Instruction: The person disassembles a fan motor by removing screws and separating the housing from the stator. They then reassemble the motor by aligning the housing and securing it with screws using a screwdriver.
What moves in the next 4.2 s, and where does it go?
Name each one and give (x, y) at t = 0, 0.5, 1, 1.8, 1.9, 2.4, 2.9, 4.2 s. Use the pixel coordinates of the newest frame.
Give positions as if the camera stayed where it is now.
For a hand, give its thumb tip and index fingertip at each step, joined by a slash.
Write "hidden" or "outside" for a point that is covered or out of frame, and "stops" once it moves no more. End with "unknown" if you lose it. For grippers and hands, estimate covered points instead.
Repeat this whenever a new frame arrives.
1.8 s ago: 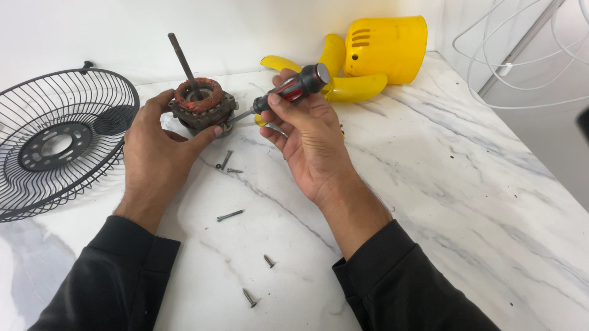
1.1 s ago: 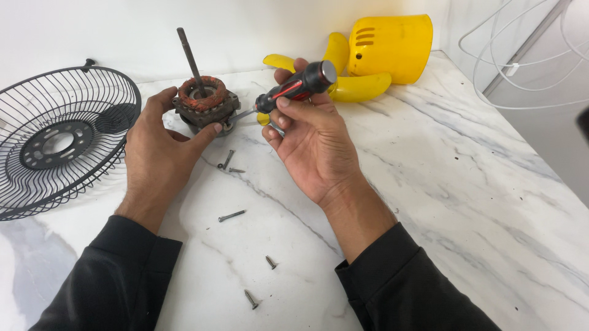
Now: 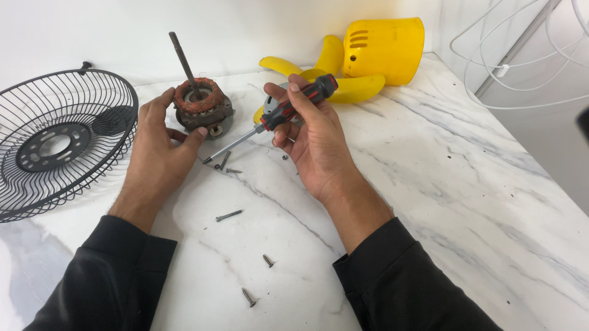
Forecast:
red and black screwdriver: (276, 116) (287, 112) (296, 109) (235, 139) (230, 141) (227, 144) (229, 143) (253, 162)
left hand: (202, 133)/(169, 93) (204, 125)/(161, 86) (204, 127)/(166, 97) (221, 156)/(216, 151) (221, 153)/(212, 151) (214, 153)/(207, 150) (212, 148)/(209, 144) (207, 125)/(143, 81)
right hand: (294, 84)/(290, 79) (320, 75)/(301, 79) (337, 73)/(314, 77) (236, 157)/(227, 138) (236, 162)/(228, 143) (231, 168)/(224, 149) (222, 166)/(222, 138) (219, 96)/(225, 87)

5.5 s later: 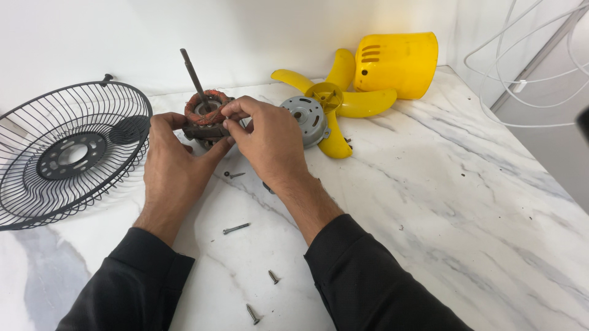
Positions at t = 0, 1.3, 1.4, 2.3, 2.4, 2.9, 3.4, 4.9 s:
right hand: (226, 123)/(225, 113) (232, 121)/(229, 115) (232, 122)/(229, 115) (233, 123)/(228, 114) (232, 123)/(227, 115) (230, 117)/(230, 105) (225, 127)/(230, 121) (223, 174)/(226, 168)

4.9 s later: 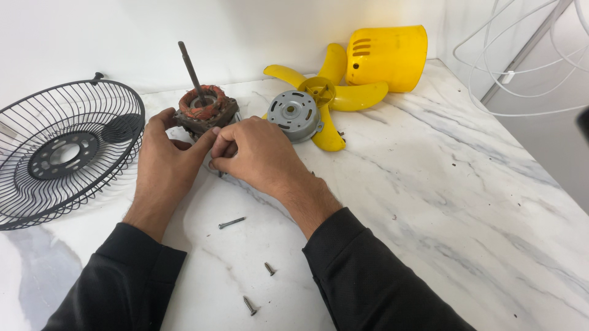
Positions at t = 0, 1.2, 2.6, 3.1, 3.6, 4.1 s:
silver metal motor housing cap: (294, 115) (294, 115) (294, 115) (294, 115) (279, 111) (278, 111)
left hand: (216, 133)/(169, 116) (217, 140)/(161, 106) (217, 152)/(176, 101) (213, 148)/(173, 110) (217, 147)/(176, 112) (216, 149)/(177, 114)
right hand: (216, 167)/(218, 161) (224, 139)/(220, 136) (239, 133)/(239, 119) (261, 113)/(278, 80) (266, 130)/(288, 84) (268, 134)/(283, 86)

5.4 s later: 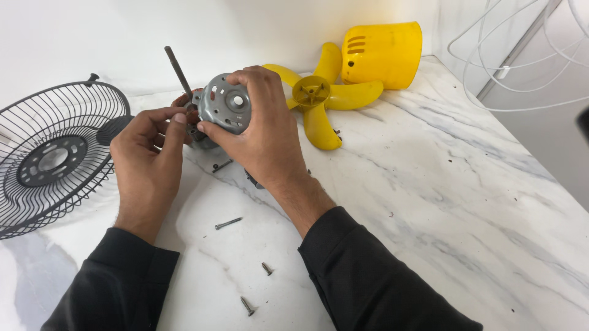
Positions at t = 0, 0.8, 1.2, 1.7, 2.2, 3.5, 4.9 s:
silver metal motor housing cap: (227, 103) (204, 105) (184, 88) (187, 79) (252, 70) (289, 65) (274, 72)
left hand: (180, 117)/(184, 117) (179, 115)/(184, 118) (150, 106)/(163, 108) (163, 110)/(174, 103) (127, 109)/(161, 102) (253, 185)/(254, 150) (232, 172)/(243, 150)
right hand: (201, 128)/(231, 80) (187, 140)/(209, 84) (181, 137)/(228, 71) (181, 133)/(216, 72) (224, 94)/(283, 47) (269, 70)/(329, 53) (248, 82)/(302, 52)

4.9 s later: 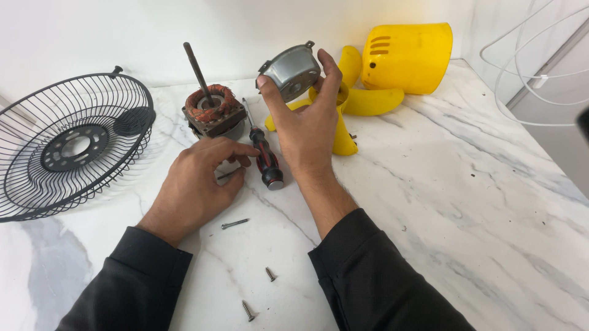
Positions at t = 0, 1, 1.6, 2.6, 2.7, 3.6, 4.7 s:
long steel bolt: (226, 175) (243, 184) (248, 178) (248, 178) (248, 178) (255, 173) (250, 173)
long steel bolt: (235, 223) (235, 223) (235, 223) (248, 185) (247, 185) (261, 177) (259, 171)
left hand: (241, 174)/(253, 152) (260, 188)/(265, 176) (227, 147)/(233, 136) (256, 203)/(252, 153) (247, 197)/(249, 158) (251, 178)/(260, 161) (268, 187)/(249, 126)
right hand: (262, 82)/(319, 52) (255, 87)/(306, 53) stops

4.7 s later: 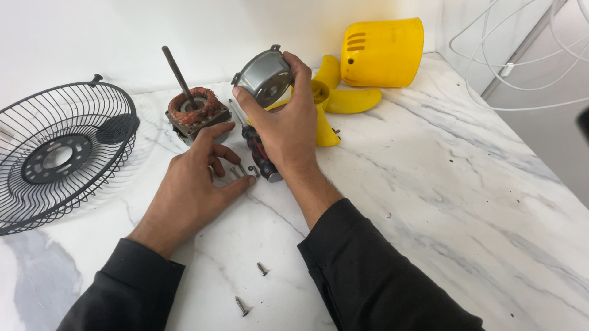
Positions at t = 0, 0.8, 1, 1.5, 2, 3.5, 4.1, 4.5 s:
motor stator with copper coil and shaft: (198, 113) (198, 113) (198, 113) (198, 113) (198, 113) (194, 112) (203, 124) (200, 131)
silver metal motor housing cap: (263, 78) (263, 79) (263, 79) (262, 79) (263, 79) (245, 82) (215, 68) (199, 70)
long steel bolt: (234, 173) (229, 173) (233, 169) hidden hidden (234, 201) stops
long steel bolt: (242, 170) (241, 170) (238, 164) (235, 157) (233, 167) (229, 212) stops
left hand: (252, 185)/(230, 127) (243, 184)/(224, 131) (232, 176)/(222, 127) (233, 167)/(216, 132) (216, 169)/(225, 129) (221, 125)/(162, 88) (229, 136)/(198, 100) (221, 133)/(203, 113)
right hand: (238, 93)/(282, 57) (236, 93)/(282, 57) (236, 93)/(282, 58) (236, 93)/(280, 57) (236, 94)/(280, 58) (221, 105)/(266, 51) (192, 98)/(230, 60) (178, 100)/(201, 54)

